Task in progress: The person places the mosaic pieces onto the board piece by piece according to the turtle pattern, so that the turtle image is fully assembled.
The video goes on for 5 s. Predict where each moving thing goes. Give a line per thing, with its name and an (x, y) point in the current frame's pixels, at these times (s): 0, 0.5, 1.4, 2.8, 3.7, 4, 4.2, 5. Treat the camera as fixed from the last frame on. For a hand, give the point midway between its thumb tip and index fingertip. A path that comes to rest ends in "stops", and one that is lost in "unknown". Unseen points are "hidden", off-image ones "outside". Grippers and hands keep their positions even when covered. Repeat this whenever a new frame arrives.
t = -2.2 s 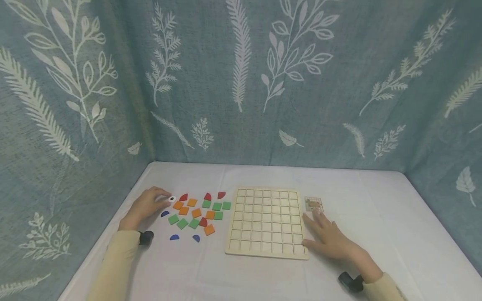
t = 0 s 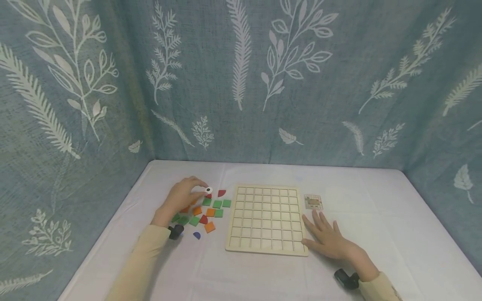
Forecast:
white eye tile: (209, 190) (222, 192) (238, 194) stops
left hand: (200, 189) (213, 191) (229, 193) (224, 193) (191, 191) (184, 191) (180, 192) (179, 193)

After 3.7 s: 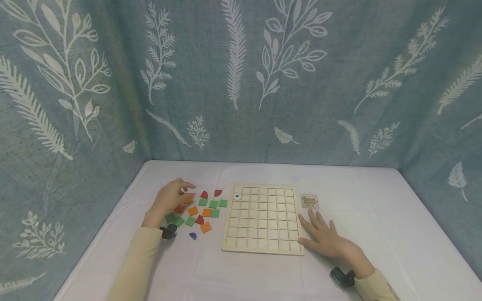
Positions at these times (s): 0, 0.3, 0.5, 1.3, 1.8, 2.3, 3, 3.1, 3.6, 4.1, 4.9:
red quarter-circle tile: (181, 194) (181, 194) (181, 194) (181, 194) (184, 192) (194, 191) (210, 190) (213, 191) (221, 191) (228, 191) (238, 194)
left hand: (187, 191) (179, 192) (176, 193) (175, 194) (177, 193) (187, 192) (204, 191) (206, 191) (214, 191) (223, 192) (231, 193)

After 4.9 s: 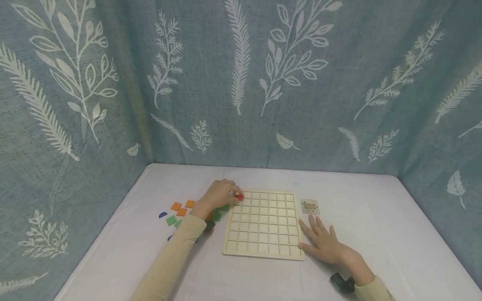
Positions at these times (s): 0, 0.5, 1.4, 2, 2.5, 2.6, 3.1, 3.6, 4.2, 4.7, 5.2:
left hand: (233, 197) (237, 199) (238, 200) (238, 200) (238, 199) (237, 199) (237, 199) (235, 199) (228, 197) (213, 198) (193, 204)

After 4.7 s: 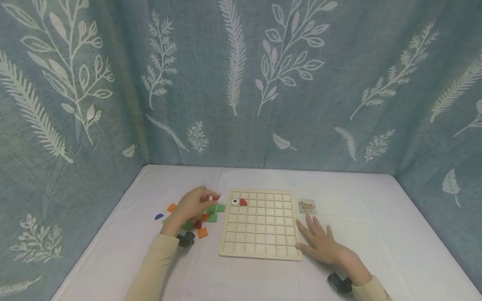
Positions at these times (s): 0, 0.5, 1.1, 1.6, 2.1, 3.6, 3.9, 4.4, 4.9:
green square tile: (167, 222) (167, 222) (167, 222) (167, 222) (168, 223) (194, 212) (203, 209) (215, 208) (225, 209)
left hand: (209, 199) (190, 205) (167, 213) (161, 219) (159, 221) (185, 210) (193, 209) (205, 208) (215, 208)

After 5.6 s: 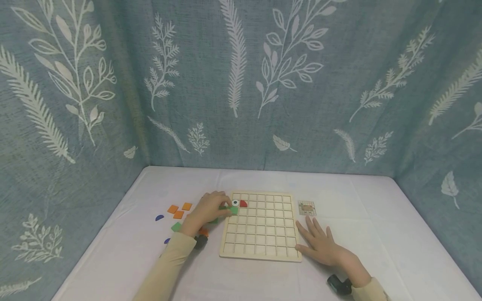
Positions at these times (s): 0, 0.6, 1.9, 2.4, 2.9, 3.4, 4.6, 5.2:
green square tile: (176, 227) (176, 227) (176, 227) (176, 227) (176, 227) (176, 227) (177, 227) (191, 218)
left hand: (223, 209) (224, 210) (207, 205) (189, 210) (175, 216) (170, 227) (169, 228) (182, 219)

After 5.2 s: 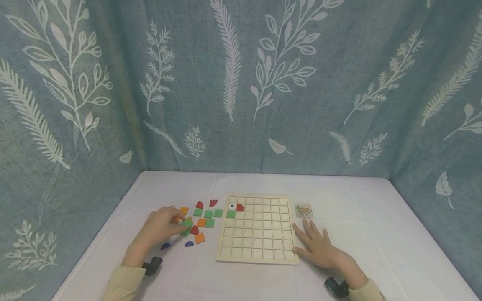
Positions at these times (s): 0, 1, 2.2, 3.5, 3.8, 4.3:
green square tile: (188, 222) (214, 216) (237, 214) stops
left hand: (178, 223) (205, 215) (228, 213) (229, 212) (222, 209) (207, 206)

